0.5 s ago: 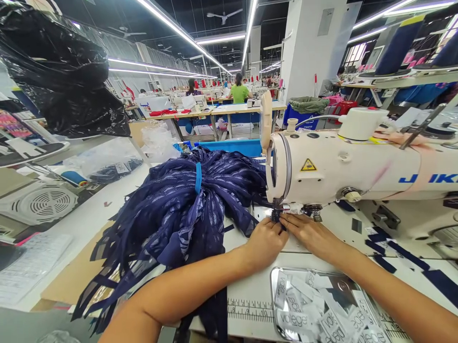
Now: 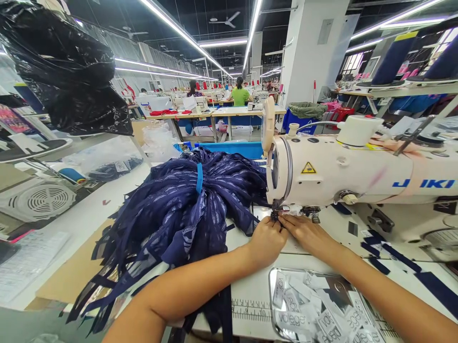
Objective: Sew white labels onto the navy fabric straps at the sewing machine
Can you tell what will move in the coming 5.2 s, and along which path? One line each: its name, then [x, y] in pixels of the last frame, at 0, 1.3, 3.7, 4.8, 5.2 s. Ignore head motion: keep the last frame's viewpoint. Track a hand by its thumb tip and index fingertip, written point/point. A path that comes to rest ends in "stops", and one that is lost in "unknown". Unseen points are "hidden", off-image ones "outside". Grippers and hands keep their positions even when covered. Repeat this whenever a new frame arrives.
navy strap with white label: [276, 218] [273, 217] hidden [243, 213] [244, 206]
small white label: hidden hidden hidden [288, 233] [278, 234]
left hand: [281, 236]/[281, 234] [264, 234]/[274, 227] [253, 187]/[253, 188] [239, 226]/[235, 237] [242, 221]/[234, 232]
right hand: [296, 228]/[278, 219] [283, 239]/[277, 225] [315, 239]/[307, 238] [294, 236]/[290, 244] [249, 222]/[249, 230]

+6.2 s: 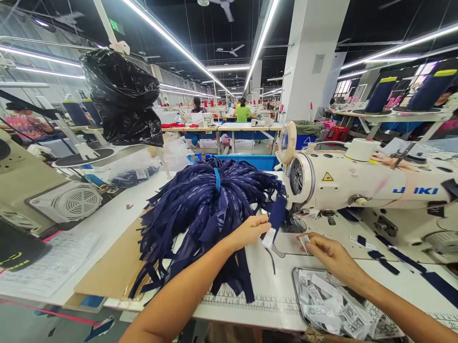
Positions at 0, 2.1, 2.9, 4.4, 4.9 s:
navy strap with white label: [277, 213] [250, 202] [251, 207] [253, 209] [252, 212]
navy strap with white label: hidden [234, 202] [236, 213] stops
left hand: [278, 229]/[273, 239] [231, 197]/[240, 195] [250, 226]/[246, 215] stops

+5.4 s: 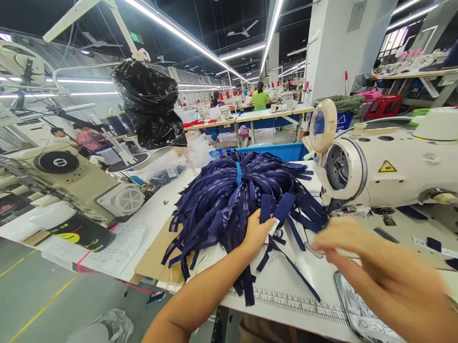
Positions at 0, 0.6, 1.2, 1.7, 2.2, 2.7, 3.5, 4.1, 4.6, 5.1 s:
navy strap with white label: [284, 208] [278, 206] [282, 202] [280, 199] [287, 198] [288, 204] [281, 206] [297, 204] stops
navy strap with white label: [266, 208] [265, 208] [263, 205] [258, 202] [261, 202] [264, 205] [265, 208] [271, 208] [273, 212] [280, 213]
left hand: [280, 220]/[274, 216] [277, 220]/[273, 216] [277, 216]/[271, 206] [274, 211]/[267, 205] [274, 212]/[268, 206] [277, 219]/[272, 207] [278, 220]/[274, 213] [281, 216]/[283, 219] [277, 211]/[283, 223] [285, 222]/[283, 240]
right hand: [322, 244]/[313, 244] [281, 210]/[291, 219] [297, 237]/[288, 211] [290, 204]/[293, 218] [294, 210]/[289, 214] [380, 231]/[386, 235] [288, 210]/[288, 219] [281, 216]/[287, 229] [287, 214]/[292, 228] [292, 212]/[295, 224]

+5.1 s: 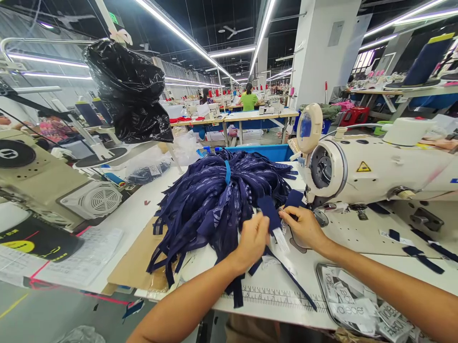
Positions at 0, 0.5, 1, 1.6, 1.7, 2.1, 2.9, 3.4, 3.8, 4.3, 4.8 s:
navy strap with white label: [294, 199] hidden hidden hidden hidden [278, 190] [277, 193] [276, 199] [276, 199] [276, 199] [283, 200]
navy strap with white label: [269, 212] hidden hidden hidden hidden [254, 198] [252, 198] [259, 206] [264, 207] [264, 208] [255, 205]
small white label: hidden hidden hidden hidden hidden hidden [318, 228] [309, 223] [302, 219] [294, 214] [300, 212]
right hand: [280, 211]/[282, 222] [250, 232]/[242, 236] [256, 288]/[257, 290] [242, 295]/[235, 278] [249, 291]/[238, 279] [310, 270]/[306, 278] [318, 229]/[317, 241] [289, 209]/[290, 219] [290, 211]/[290, 219] [293, 210]/[292, 219] [298, 210]/[295, 215]

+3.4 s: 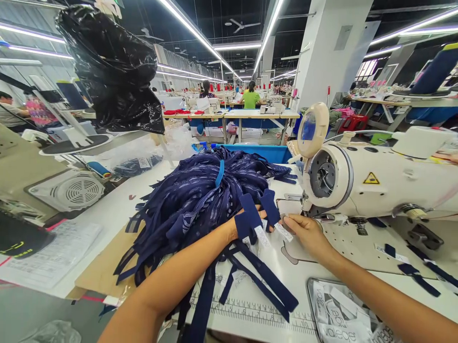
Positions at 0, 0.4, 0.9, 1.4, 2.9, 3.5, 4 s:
navy strap with white label: [270, 207] [270, 207] [270, 207] [278, 208] [268, 208] [254, 207] [266, 207]
navy strap with white label: [251, 212] [257, 212] [256, 214] [247, 209] [253, 224] [245, 222] [254, 220]
small white label: [303, 234] [297, 229] [288, 223] [294, 220] hidden hidden hidden
left hand: [272, 212]/[276, 218] [275, 218]/[272, 220] [274, 216]/[272, 220] [265, 204]/[280, 215] [270, 219]/[261, 224] [262, 216]/[254, 221] [264, 219]/[263, 221]
right hand: [283, 217]/[283, 228] [284, 220]/[283, 228] [287, 219]/[285, 227] [293, 218]/[289, 224] [277, 217]/[280, 230] [281, 225]/[279, 232] [266, 220]/[267, 232]

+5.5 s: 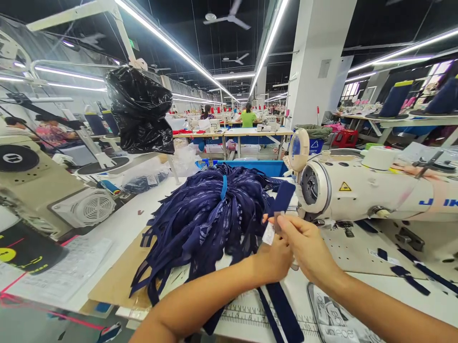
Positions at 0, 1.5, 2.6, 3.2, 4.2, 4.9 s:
navy strap with white label: [283, 200] [248, 209] hidden hidden hidden hidden
small white label: hidden [271, 229] hidden [324, 250] hidden hidden
plain navy fabric strap: hidden hidden [294, 271] [323, 275] [304, 242] [298, 240]
right hand: [276, 217]/[267, 223] [269, 226]/[262, 226] [269, 193]/[267, 198] [321, 244]/[314, 254] [321, 257]/[313, 261] [302, 239]/[295, 234]

